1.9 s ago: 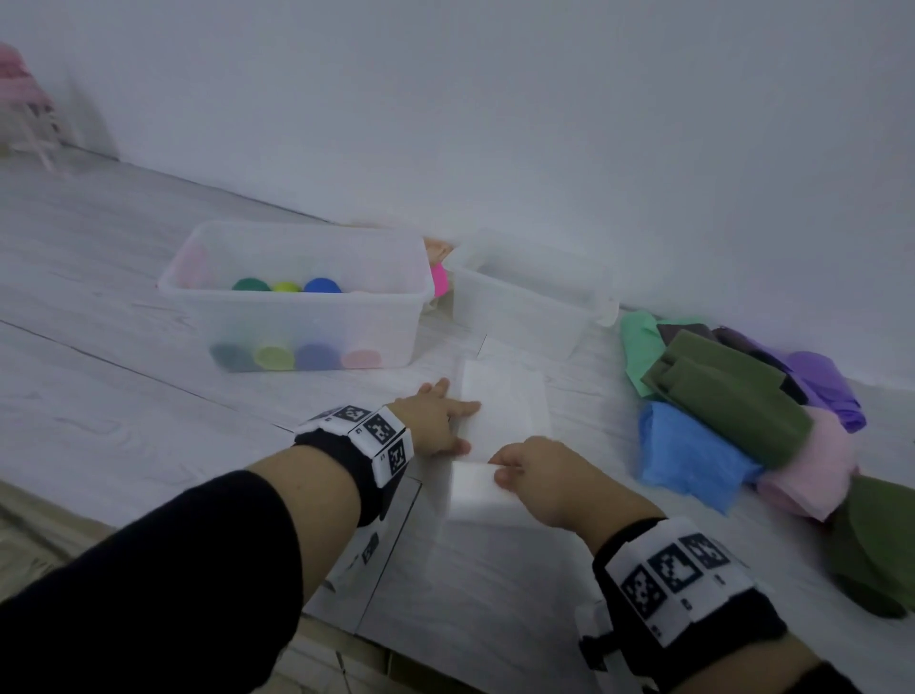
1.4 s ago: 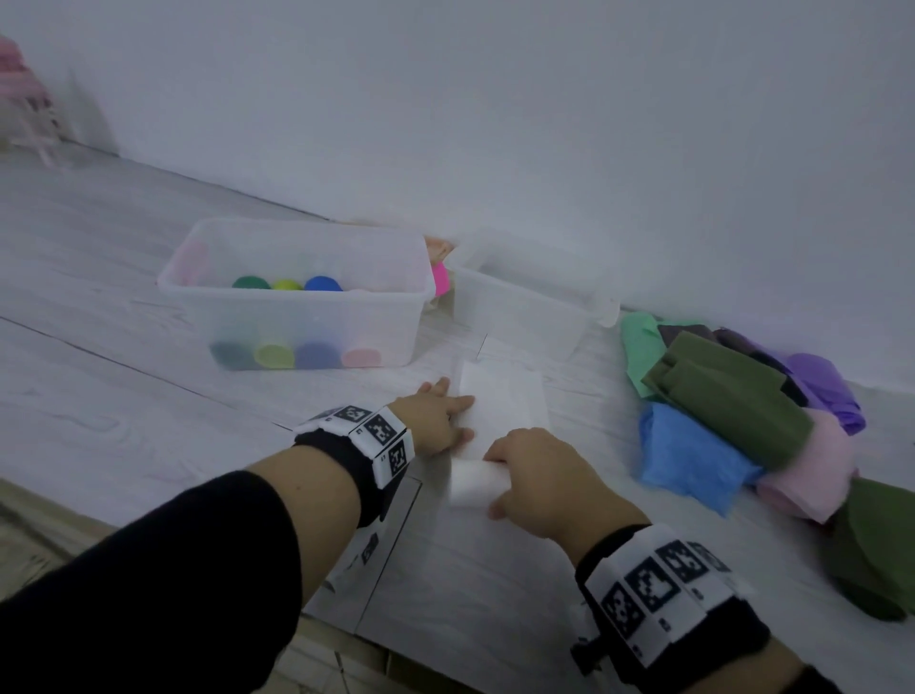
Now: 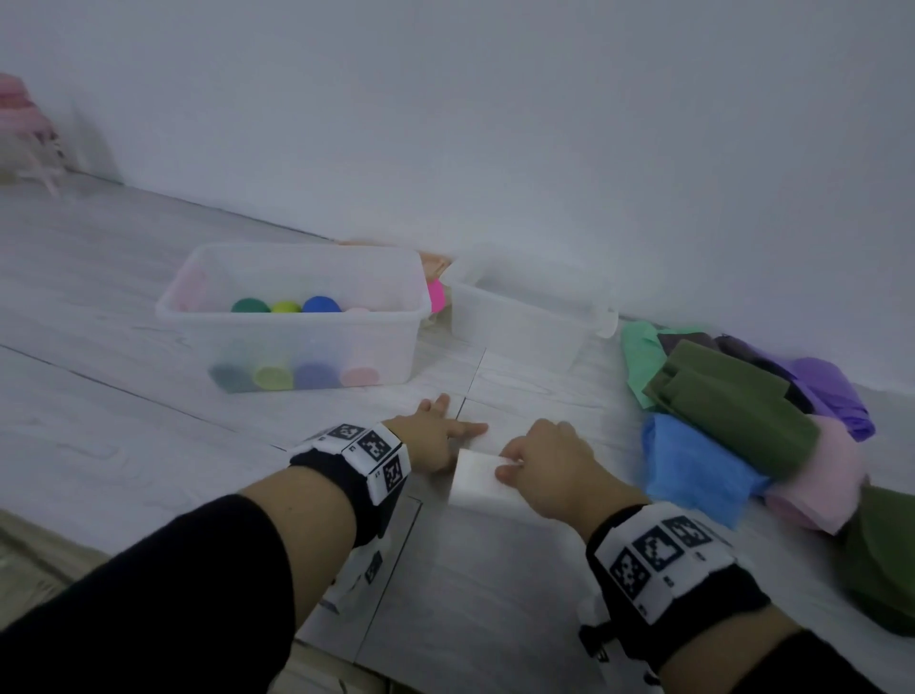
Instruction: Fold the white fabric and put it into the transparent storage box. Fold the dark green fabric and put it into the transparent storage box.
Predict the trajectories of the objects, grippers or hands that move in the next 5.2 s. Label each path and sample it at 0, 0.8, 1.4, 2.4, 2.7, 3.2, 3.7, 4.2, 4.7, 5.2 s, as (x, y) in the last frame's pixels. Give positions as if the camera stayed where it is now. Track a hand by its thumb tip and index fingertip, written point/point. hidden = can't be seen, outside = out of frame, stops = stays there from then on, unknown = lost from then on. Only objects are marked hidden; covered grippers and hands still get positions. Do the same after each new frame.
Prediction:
white fabric: (486, 482) (494, 452) (509, 453) (377, 255) (378, 306) (386, 310) stops
dark green fabric: (738, 415) (738, 415) (738, 415) (738, 415) (738, 415) (738, 415) (738, 415) (738, 415) (716, 400) (721, 368)
left hand: (450, 449)/(482, 422) (434, 442)/(479, 419) (513, 427)/(500, 435) (310, 373)/(304, 344) (302, 380)/(303, 352) (314, 367)/(308, 357) (498, 423)/(510, 378) (618, 552)/(606, 486) (606, 560)/(603, 474) (634, 546)/(607, 471)
right hand: (495, 460)/(496, 456) (507, 447)/(498, 429) (506, 426)/(510, 449) (369, 235)/(396, 247) (387, 299)/(396, 301) (361, 254)/(378, 268) (543, 326)/(534, 354) (808, 514)/(842, 518) (727, 434)/(761, 403) (743, 350)/(710, 350)

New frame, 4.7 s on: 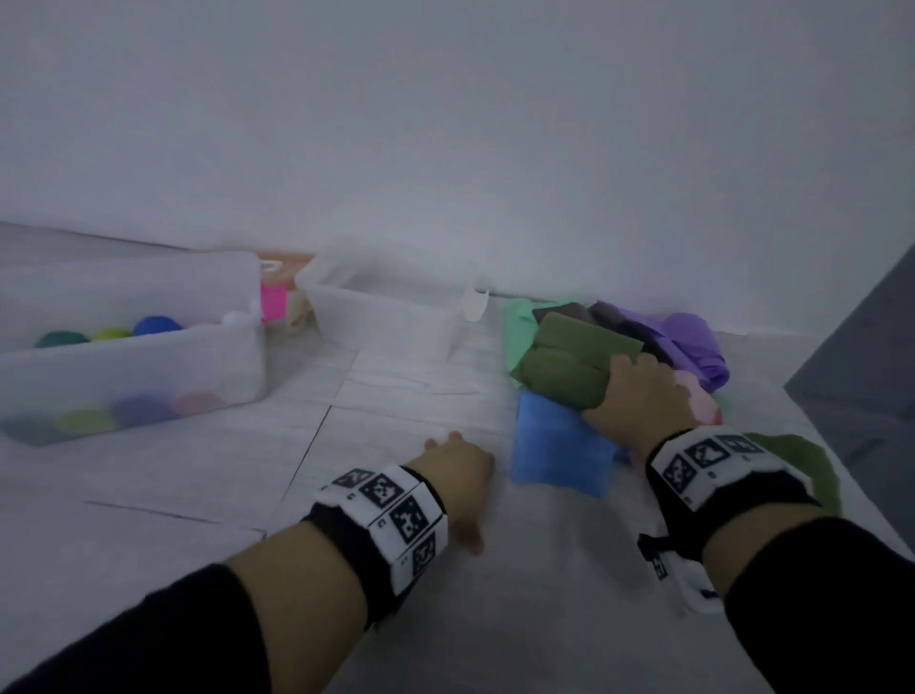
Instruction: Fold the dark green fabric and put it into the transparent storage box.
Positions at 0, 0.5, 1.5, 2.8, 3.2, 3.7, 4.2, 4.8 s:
dark green fabric: (579, 369) (561, 340) (349, 467) (350, 438) (355, 445) (348, 421) (359, 437) (362, 447)
left hand: (474, 554)/(478, 462) (495, 534)/(478, 459) (329, 433)/(325, 388) (349, 483)/(354, 422) (336, 490)/(354, 417) (333, 490)/(354, 417) (335, 489)/(350, 415) (339, 480)/(352, 414)
right hand: (586, 402)/(617, 366) (568, 320)/(547, 323) (359, 565)/(314, 510) (335, 610)/(319, 553) (329, 610)/(321, 560) (336, 541)/(313, 530) (325, 589)/(320, 551) (330, 585)/(323, 509)

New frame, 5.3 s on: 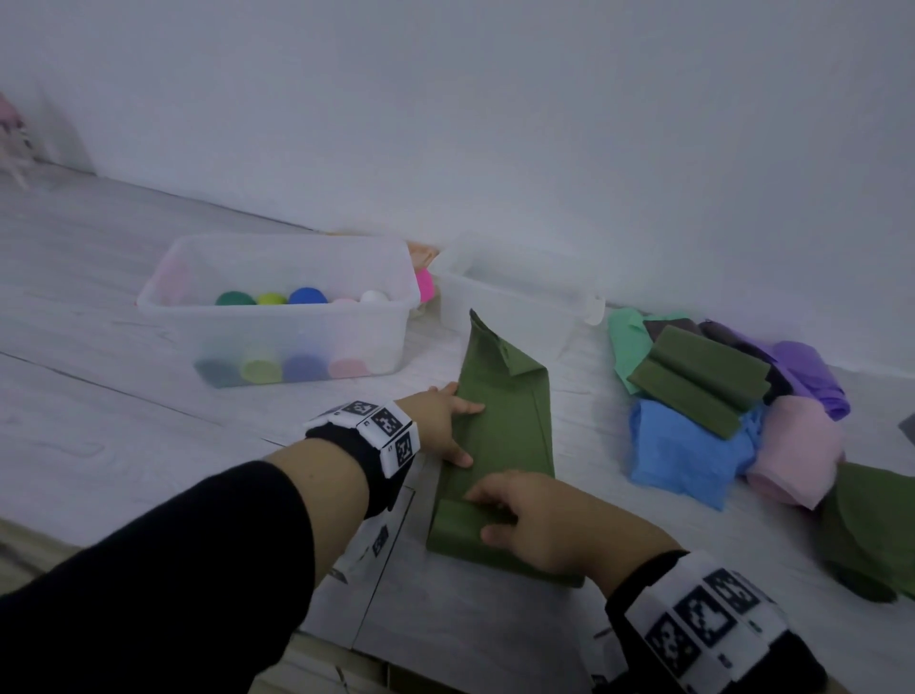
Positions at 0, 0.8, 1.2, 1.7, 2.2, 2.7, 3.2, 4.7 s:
dark green fabric: (500, 446) (496, 433) (497, 428) (497, 432) (497, 436) (492, 435) (495, 439) (487, 455)
left hand: (470, 464)/(482, 397) (466, 465)/(483, 397) (477, 447)/(482, 400) (473, 453)/(486, 399) stops
right hand: (470, 534)/(455, 490) (460, 512)/(456, 488) (475, 528)/(453, 476) (474, 503)/(457, 475) (482, 523)/(462, 485) (488, 482)/(475, 469) (484, 523)/(477, 468) (479, 467)/(466, 457)

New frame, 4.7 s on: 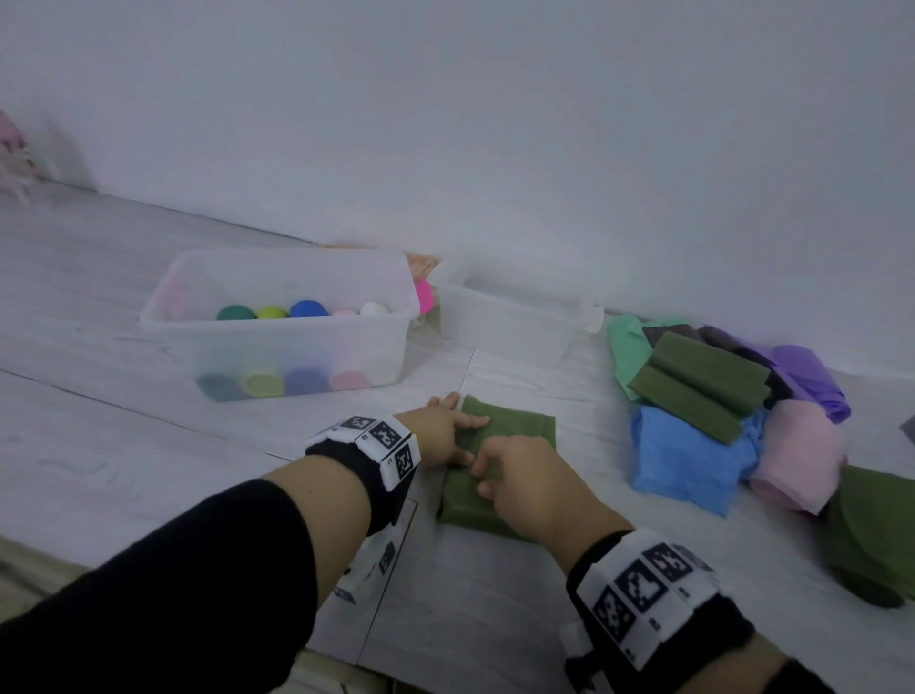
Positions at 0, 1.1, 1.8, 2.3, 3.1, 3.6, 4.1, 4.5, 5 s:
dark green fabric: (489, 465) (477, 466) (491, 479) (493, 464) (400, 449) (183, 295) (226, 310) (237, 319) (224, 303)
left hand: (470, 461)/(485, 414) (463, 451)/(484, 417) (436, 436)/(485, 414) (445, 431)/(470, 405) (423, 394)/(414, 394) (139, 169)/(174, 198) (191, 265)/(206, 273) (192, 266)/(210, 273) (179, 232)/(160, 212)
right hand: (481, 478)/(468, 467) (471, 475)/(479, 460) (493, 475)/(483, 449) (506, 504)/(499, 438) (397, 438)/(382, 452) (178, 291)/(178, 304) (225, 315)/(245, 322) (225, 334)/(264, 336) (253, 257)/(280, 283)

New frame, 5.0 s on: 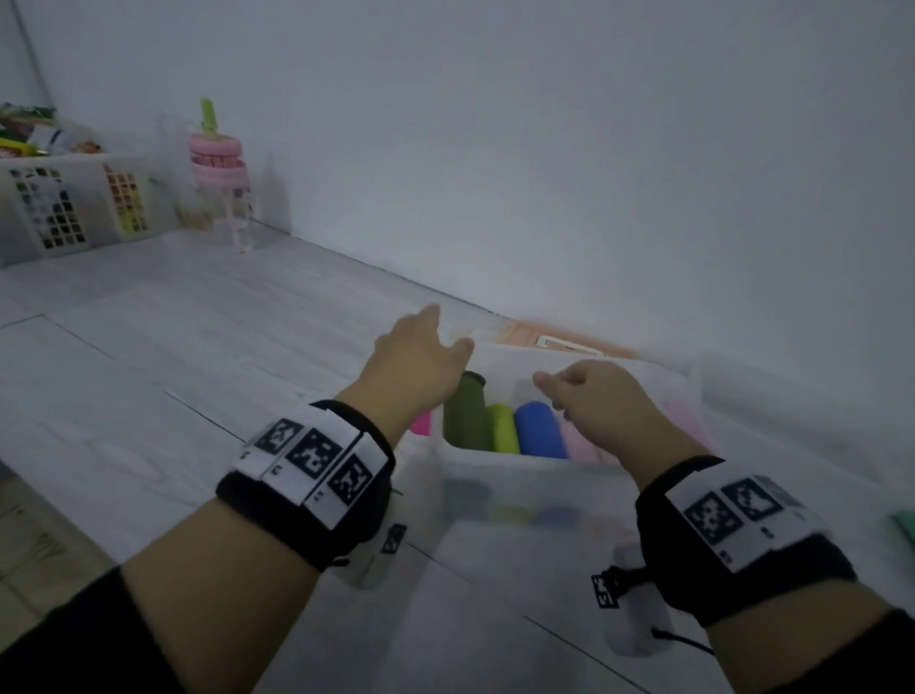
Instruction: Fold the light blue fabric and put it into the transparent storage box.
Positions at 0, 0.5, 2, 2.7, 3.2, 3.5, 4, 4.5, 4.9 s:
light blue fabric: outside outside outside outside outside (901, 602) (841, 610) (865, 648) (865, 639)
left hand: (468, 333)/(434, 301) (900, 546)/(839, 483) outside/(840, 612) outside outside outside outside/(804, 613) outside/(818, 622) outside/(810, 616)
right hand: (534, 367)/(547, 396) (882, 580)/(870, 550) outside outside outside outside outside outside outside

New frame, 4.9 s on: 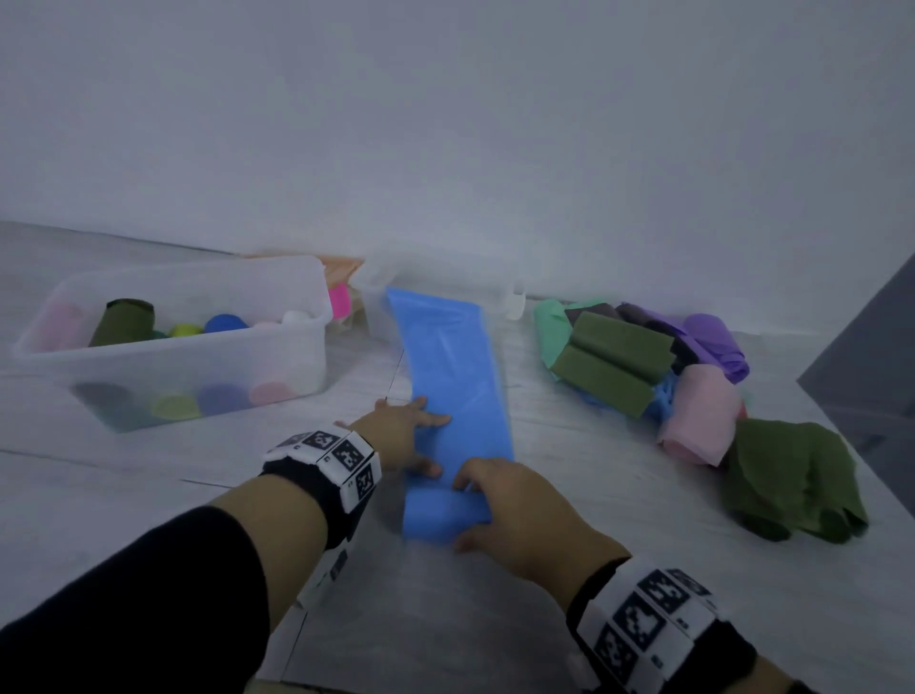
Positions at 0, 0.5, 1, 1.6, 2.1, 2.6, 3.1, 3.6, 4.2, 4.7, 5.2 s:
light blue fabric: (457, 411) (460, 408) (469, 410) (464, 402) (472, 432) (474, 427) (477, 431) (478, 427) (461, 446) (458, 446) (459, 456)
left hand: (441, 473)/(446, 413) (438, 468)/(451, 421) (434, 460)/(455, 427) (434, 447)/(450, 419) (445, 475)/(448, 415) (447, 480)/(453, 420) (441, 450)/(448, 415) (443, 456)/(458, 420) (447, 455)/(455, 417) (452, 465)/(458, 419) (441, 446)/(452, 411)
right hand: (450, 541)/(450, 478) (455, 496)/(458, 487) (451, 473)/(460, 457) (464, 505)/(443, 476) (469, 535)/(455, 499) (464, 506)/(447, 493) (460, 518)/(450, 490) (456, 485)/(444, 473) (463, 511)/(451, 487) (446, 488)/(449, 468) (442, 509)/(443, 488)

